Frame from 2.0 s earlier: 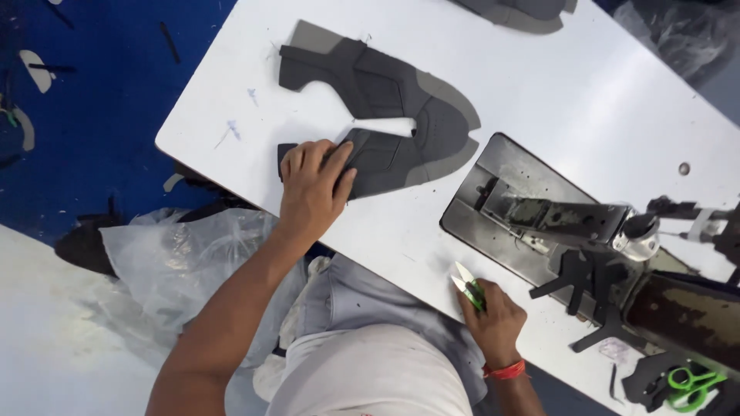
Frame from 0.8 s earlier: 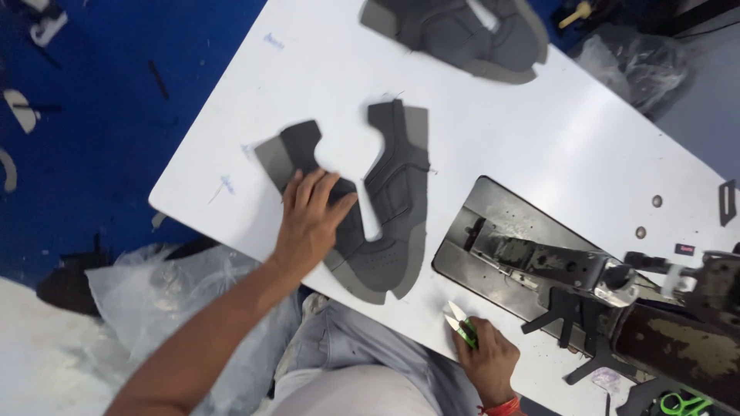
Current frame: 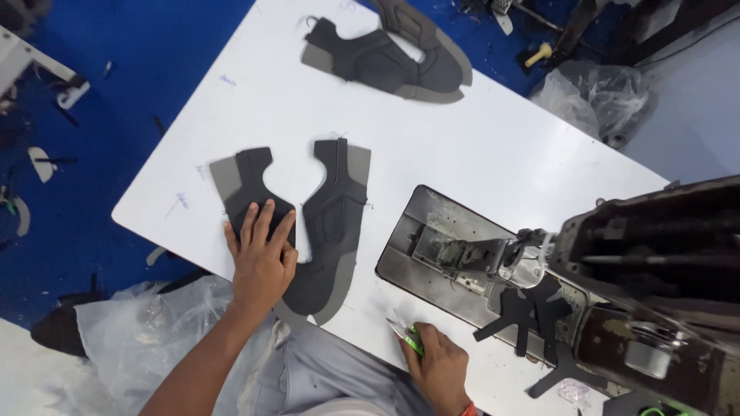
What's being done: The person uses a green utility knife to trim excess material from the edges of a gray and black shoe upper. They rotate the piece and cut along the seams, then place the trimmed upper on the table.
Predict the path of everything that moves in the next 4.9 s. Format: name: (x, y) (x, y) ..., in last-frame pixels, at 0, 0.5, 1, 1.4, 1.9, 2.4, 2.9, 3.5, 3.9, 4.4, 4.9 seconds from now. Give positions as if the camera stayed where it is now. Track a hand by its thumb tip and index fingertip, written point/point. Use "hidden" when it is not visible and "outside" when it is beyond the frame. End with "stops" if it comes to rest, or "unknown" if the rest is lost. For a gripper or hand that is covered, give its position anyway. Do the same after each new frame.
gray and black shoe upper: (331, 226) (328, 226) (327, 224) (323, 224) (328, 228) (324, 226) (336, 241) (355, 276) (355, 273) (352, 275) (352, 279)
green thread snips: (408, 336) (415, 332) (411, 331) (408, 329) (411, 332) (411, 330) (412, 330) (409, 324) stops
left hand: (286, 245)/(291, 214) (285, 243)/(292, 215) (285, 239)/(289, 212) (284, 239)/(290, 213) (284, 240)/(292, 220) (296, 239)/(268, 210) (310, 252)/(281, 216) (332, 288)/(307, 250) (332, 286)/(307, 248) (329, 284)/(305, 250) (320, 269)/(310, 239)
right hand: (402, 337)/(416, 326) (409, 335)/(418, 326) (410, 336)/(417, 328) (407, 333)/(415, 327) (408, 334)/(415, 327) (407, 334)/(415, 327) (410, 333)/(417, 326) (408, 325)/(414, 319) stops

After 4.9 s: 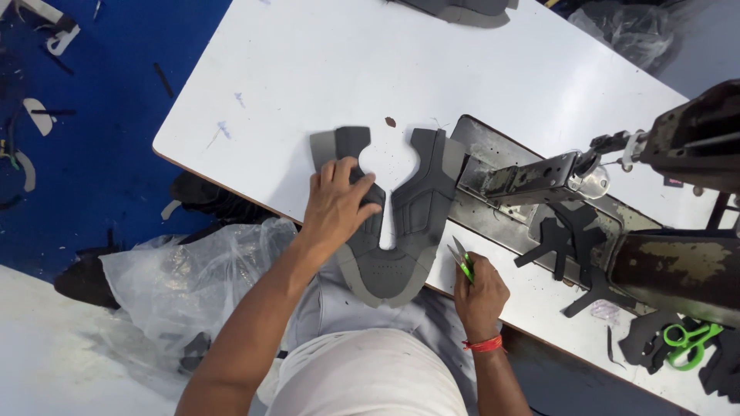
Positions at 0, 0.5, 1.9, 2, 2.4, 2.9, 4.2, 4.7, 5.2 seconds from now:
gray and black shoe upper: (414, 217) (427, 239) (423, 241) (423, 240) (423, 241) (421, 241) (373, 171) stops
gray and black shoe upper: (462, 9) hidden hidden hidden hidden hidden outside outside outside
green thread snips: (464, 261) (465, 259) (465, 260) (465, 259) (465, 261) (463, 260) (461, 258) (459, 262) (479, 270)
left hand: (380, 210)/(370, 179) (379, 236)/(374, 232) (371, 235)/(367, 236) (371, 236)/(367, 236) (369, 236)/(365, 238) (370, 236)/(366, 238) (396, 18)/outside (422, 29)/outside (393, 94)/(376, 52)

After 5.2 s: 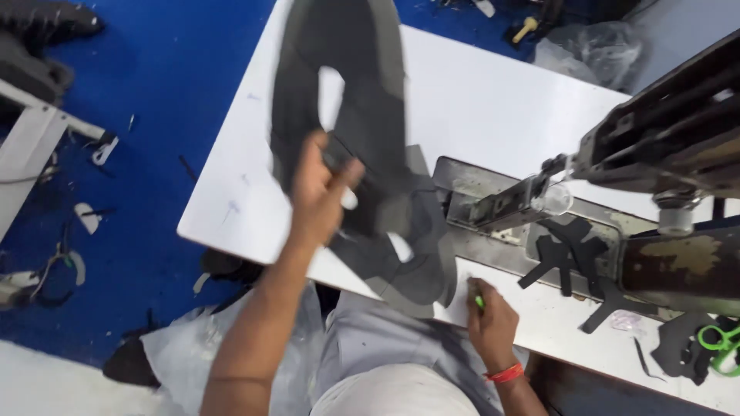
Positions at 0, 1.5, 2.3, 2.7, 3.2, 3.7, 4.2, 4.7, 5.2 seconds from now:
gray and black shoe upper: (353, 116) (441, 271) (417, 242) (419, 245) (418, 244) (424, 231) (430, 241) stops
green thread snips: (478, 298) (531, 321) (496, 264) (498, 272) (498, 272) (502, 272) (501, 272) (498, 271) (505, 262)
left hand: (357, 162)/(339, 132) (396, 295)/(385, 281) (391, 249)/(373, 242) (386, 244)/(375, 238) (385, 243)/(376, 239) (398, 250)/(383, 240) (423, 280)/(425, 276) (423, 277)/(425, 279) (423, 270)/(426, 272)
right hand: (471, 297)/(472, 280) (483, 323)/(487, 298) (469, 260)/(478, 249) (475, 263)/(479, 251) (474, 262)/(478, 250) (476, 266)/(477, 252) (473, 267)/(474, 253) (470, 267)/(473, 251) (488, 270)/(500, 263)

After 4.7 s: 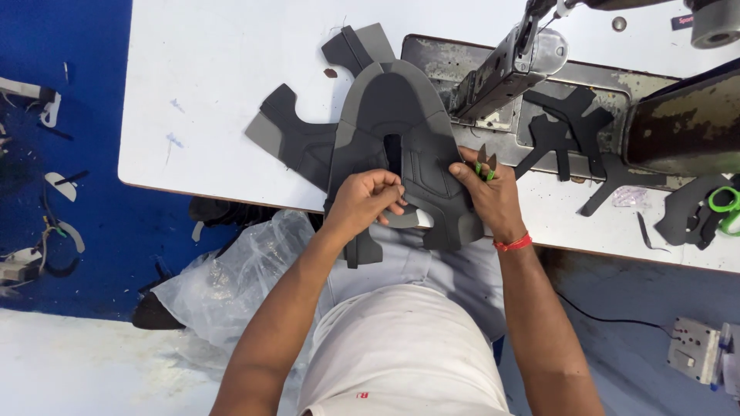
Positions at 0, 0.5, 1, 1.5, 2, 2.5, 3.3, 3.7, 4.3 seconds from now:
green thread snips: (484, 166) (488, 153) (432, 205) (427, 207) (424, 197) (423, 196) (428, 200) (431, 202) (425, 197)
right hand: (451, 167)/(454, 149) (468, 166)/(484, 156) (418, 209)/(438, 196) (416, 212)/(437, 192) (413, 202)/(432, 185) (414, 202)/(431, 188) (420, 202)/(431, 195) (421, 205)/(437, 195) (414, 202)/(431, 190)

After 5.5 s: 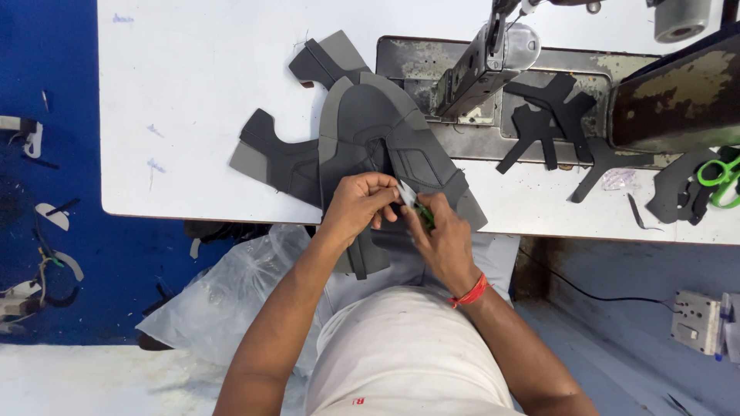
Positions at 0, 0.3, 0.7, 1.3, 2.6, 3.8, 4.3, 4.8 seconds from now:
green thread snips: (417, 206) (417, 204) (419, 206) (417, 204) (455, 205) (419, 209) stops
right hand: (408, 210)/(421, 201) (406, 210)/(422, 199) (408, 206)/(421, 203) (405, 208)/(422, 202) (451, 205)/(448, 197) (409, 214)/(425, 203) stops

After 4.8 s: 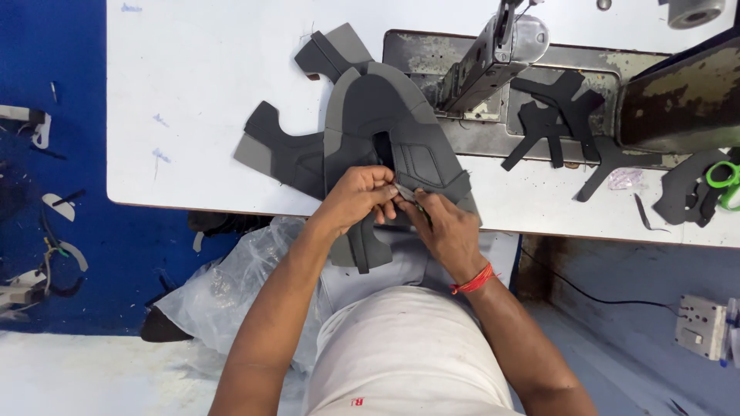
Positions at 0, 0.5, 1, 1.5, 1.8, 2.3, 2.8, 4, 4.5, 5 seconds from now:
gray and black shoe upper: (299, 156) (299, 156) (299, 156) (299, 156) (299, 156) (299, 156) (299, 156) (299, 156) (352, 156) (344, 175)
gray and black shoe upper: (399, 146) (397, 148) (398, 148) (400, 147) (403, 148) (404, 153) (421, 178) outside hidden hidden
green thread snips: (415, 201) (416, 198) (413, 198) (426, 203) (477, 197) (473, 197) (498, 221) (512, 188) (507, 190) (498, 187)
left hand: (395, 187)/(401, 194) (395, 189)/(400, 195) (395, 188)/(400, 195) (396, 186)/(400, 188) (406, 186)/(406, 182) (353, 189)/(347, 174) (374, 215)/(350, 197) outside (312, 189)/(292, 155) (299, 187)/(294, 163)
right hand: (407, 207)/(420, 196) (406, 209)/(422, 194) (406, 207)/(422, 196) (410, 212)/(425, 200) (455, 195)/(470, 182) (451, 203)/(465, 191) (473, 216)/(486, 211) (495, 187)/(493, 194) (492, 187)/(483, 193) (478, 187)/(472, 193)

